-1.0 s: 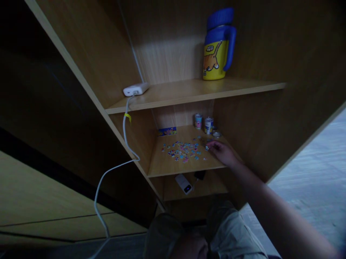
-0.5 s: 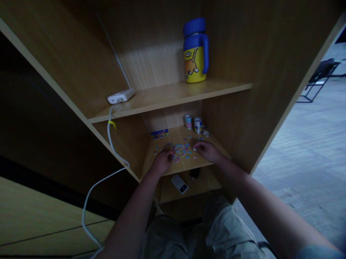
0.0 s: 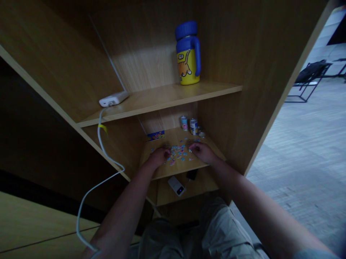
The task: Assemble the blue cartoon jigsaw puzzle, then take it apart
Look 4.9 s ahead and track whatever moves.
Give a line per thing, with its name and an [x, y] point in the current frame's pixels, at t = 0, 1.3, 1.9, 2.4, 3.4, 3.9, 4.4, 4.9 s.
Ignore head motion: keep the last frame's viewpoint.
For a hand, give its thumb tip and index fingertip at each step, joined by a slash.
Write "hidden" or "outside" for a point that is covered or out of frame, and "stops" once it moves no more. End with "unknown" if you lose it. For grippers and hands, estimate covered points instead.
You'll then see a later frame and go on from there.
small colorful puzzle piece: [169, 153] [186, 147] [189, 149] [189, 149] [188, 148] [188, 152] stops
left hand: [169, 156]/[171, 156] [187, 148]/[186, 147] [189, 150]/[189, 147] [189, 151]/[189, 148] [189, 151]/[189, 149] [187, 151]/[189, 151] [183, 154]/[188, 154] [188, 153]/[188, 154]

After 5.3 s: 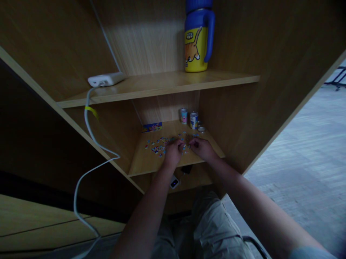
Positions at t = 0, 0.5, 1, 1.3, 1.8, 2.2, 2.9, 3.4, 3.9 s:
left hand: [182, 145]/[185, 145] [181, 147]/[185, 147] [184, 149]/[188, 150] [183, 149]/[189, 148] [184, 149]/[189, 152] [184, 149]/[188, 152] [185, 150]/[189, 149] [181, 150]/[187, 148] [179, 148]/[182, 149]

